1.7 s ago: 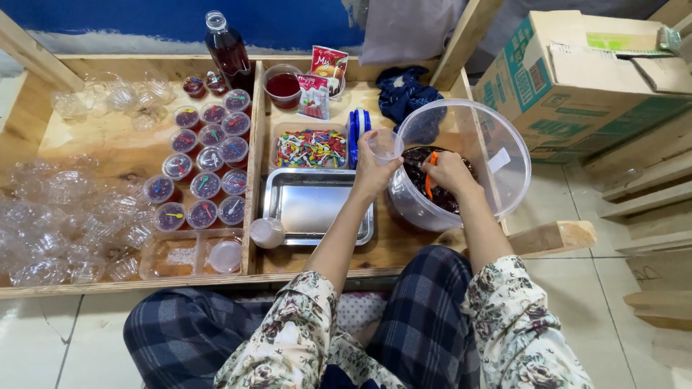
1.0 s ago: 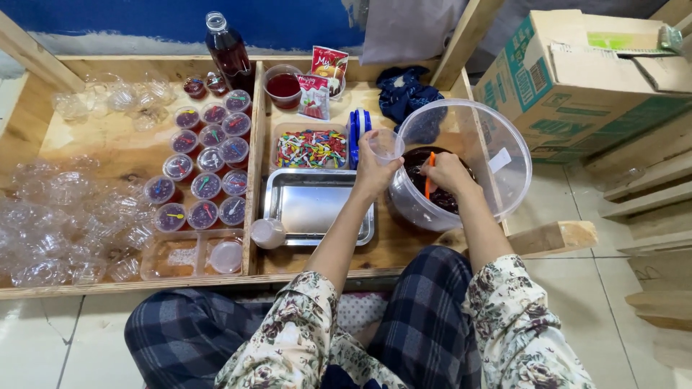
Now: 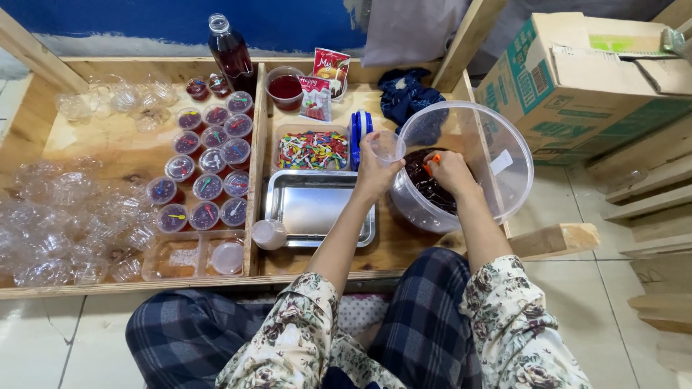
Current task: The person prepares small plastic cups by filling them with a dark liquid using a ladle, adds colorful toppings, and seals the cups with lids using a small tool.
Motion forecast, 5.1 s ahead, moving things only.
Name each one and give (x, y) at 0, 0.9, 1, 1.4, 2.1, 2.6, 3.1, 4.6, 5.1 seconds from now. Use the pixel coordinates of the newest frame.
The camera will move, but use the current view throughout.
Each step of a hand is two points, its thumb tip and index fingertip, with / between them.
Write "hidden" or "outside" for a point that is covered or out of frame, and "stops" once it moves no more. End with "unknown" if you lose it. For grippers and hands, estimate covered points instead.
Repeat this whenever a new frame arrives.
orange plastic ladle: (432, 162) (434, 162) (437, 162) (429, 178) (436, 167) (427, 179) (435, 170) (442, 174) (453, 174)
right hand: (430, 162)/(424, 158) (430, 164)/(425, 160) (436, 167)/(432, 166) (422, 181)/(423, 186) (436, 171)/(431, 172) (422, 180)/(416, 182) (430, 173)/(426, 168) (443, 157)/(444, 165) (462, 160)/(459, 171)

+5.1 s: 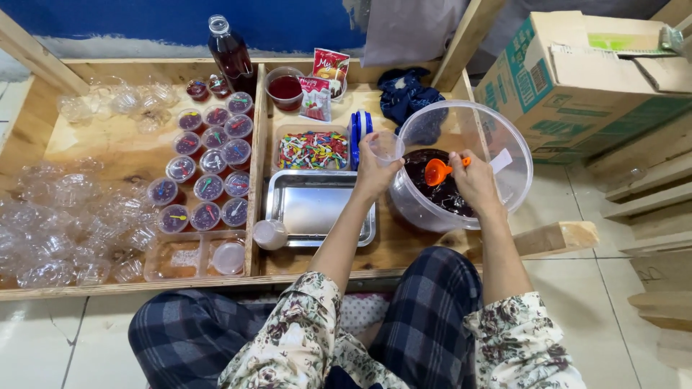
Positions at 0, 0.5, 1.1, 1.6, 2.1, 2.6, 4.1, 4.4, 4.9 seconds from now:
orange plastic ladle: (446, 169) (469, 155) (427, 143) (456, 163) (456, 173) (439, 143) (473, 156) (437, 144) (468, 144)
right hand: (454, 155)/(451, 166) (525, 132)/(503, 154) (448, 156)/(439, 163) (486, 147)/(474, 162) (500, 151)/(487, 167) (485, 148)/(468, 157) (547, 143)/(522, 160) (478, 154)/(469, 160) (525, 148)/(504, 156)

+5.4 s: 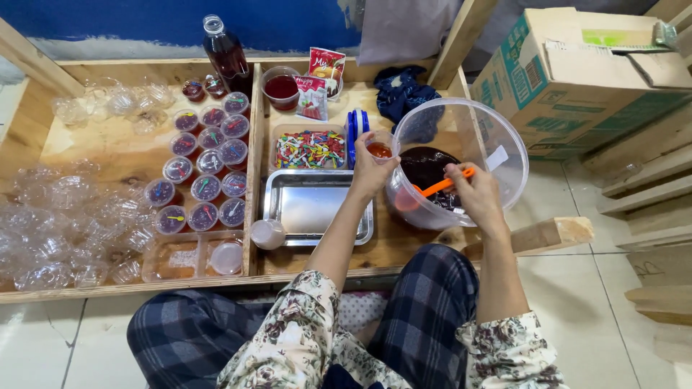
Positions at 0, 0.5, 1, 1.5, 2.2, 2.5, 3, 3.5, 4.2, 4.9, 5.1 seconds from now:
orange plastic ladle: (435, 188) (472, 153) (417, 152) (454, 160) (471, 164) (462, 146) (428, 143) (457, 164) (474, 162) (428, 146) (445, 143)
right hand: (448, 166)/(448, 175) (542, 137)/(524, 145) (437, 169)/(436, 169) (491, 150)/(484, 159) (538, 149)/(525, 161) (535, 139)/(517, 150) (458, 161)/(454, 168) (504, 151)/(491, 161) (551, 147)/(529, 159) (455, 169)/(451, 170) (493, 165)/(478, 169)

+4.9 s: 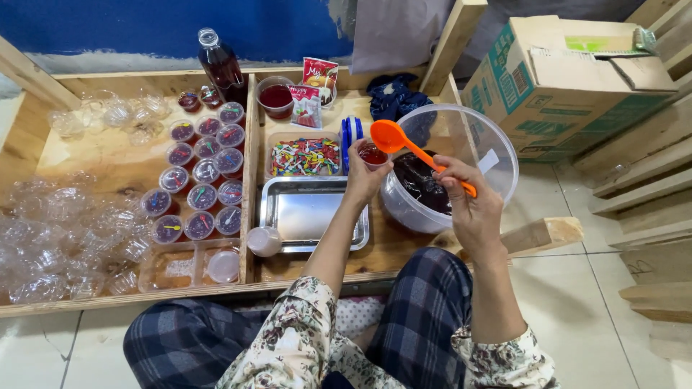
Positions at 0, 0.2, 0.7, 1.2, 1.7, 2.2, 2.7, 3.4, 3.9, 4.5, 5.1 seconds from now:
small clear plastic cup: (373, 153) (371, 155) (374, 153) (372, 153) (371, 156) (360, 166) (338, 181) (313, 205) stops
orange plastic ladle: (417, 152) (433, 149) (426, 200) (452, 175) (445, 155) (400, 164) (358, 189) (341, 222) stops
left hand: (395, 165)/(363, 140) (395, 165)/(363, 140) (396, 164)/(365, 138) (395, 164)/(363, 139) (395, 163)/(362, 141) (383, 175)/(351, 151) (355, 190)/(325, 167) (326, 213)/(299, 193) (324, 217)/(297, 195) (326, 219)/(303, 199) (322, 224)/(296, 200)
right hand: (444, 174)/(440, 175) (479, 169)/(466, 173) (434, 188)/(433, 190) (521, 156)/(502, 169) (514, 150)/(494, 159) (428, 175)/(423, 181) (368, 225)/(368, 220) (337, 259)/(333, 247) (327, 244)/(328, 229) (322, 200)/(324, 203) (316, 197)/(318, 205)

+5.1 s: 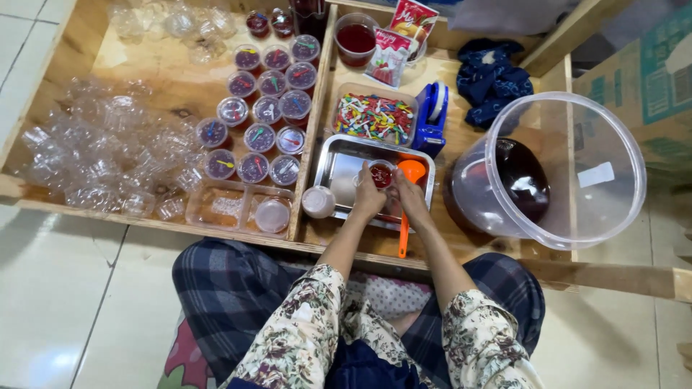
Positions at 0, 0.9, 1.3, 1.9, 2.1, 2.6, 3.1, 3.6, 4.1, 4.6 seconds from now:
clear round plastic lid: hidden (270, 222) (265, 216) (261, 214) (255, 211) (305, 201) (394, 197) (390, 196) (383, 177) (380, 174)
left hand: (388, 194)/(366, 162) (264, 201)/(266, 190) (261, 215)/(258, 210) (256, 204)/(254, 205) (249, 197)/(247, 194) (297, 195)/(298, 190) (381, 192)/(381, 189) (377, 189)/(375, 188) (370, 185)/(365, 169) (371, 188)/(367, 166)
right hand: (397, 168)/(391, 174) (279, 211)/(271, 200) (281, 208)/(278, 202) (280, 208)/(266, 187) (269, 212)/(264, 181) (321, 206)/(320, 180) (394, 209)/(403, 180) (385, 214)/(399, 180) (377, 196)/(394, 165) (376, 193)/(390, 163)

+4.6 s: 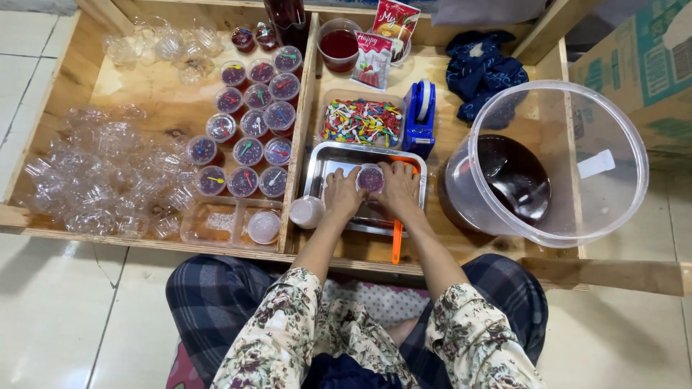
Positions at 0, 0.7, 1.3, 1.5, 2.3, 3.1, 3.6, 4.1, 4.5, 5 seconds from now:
small clear plastic cup: (370, 182) (371, 183) (373, 184) (373, 184) (372, 184) (374, 184) (375, 182) (372, 190) (377, 177) (386, 166)
clear round plastic lid: (370, 177) (369, 179) (370, 179) (370, 180) (371, 180) (372, 179) (373, 178) (370, 186) (375, 174) (385, 165)
left hand: (364, 191)/(359, 170) (360, 188)/(358, 170) (354, 177)/(358, 174) (354, 179)/(360, 172) (360, 197)/(360, 170) (356, 176)/(363, 170) (357, 180)/(363, 171) (362, 185)/(358, 182) (368, 174)/(364, 169) (374, 154)/(376, 174)
right hand: (369, 196)/(381, 164) (371, 194)/(378, 169) (371, 196)/(379, 168) (376, 196)/(381, 170) (376, 194)/(389, 175) (370, 198)/(378, 170) (370, 194)/(388, 174) (376, 182)/(387, 175) (381, 163)/(391, 167) (401, 148)/(400, 153)

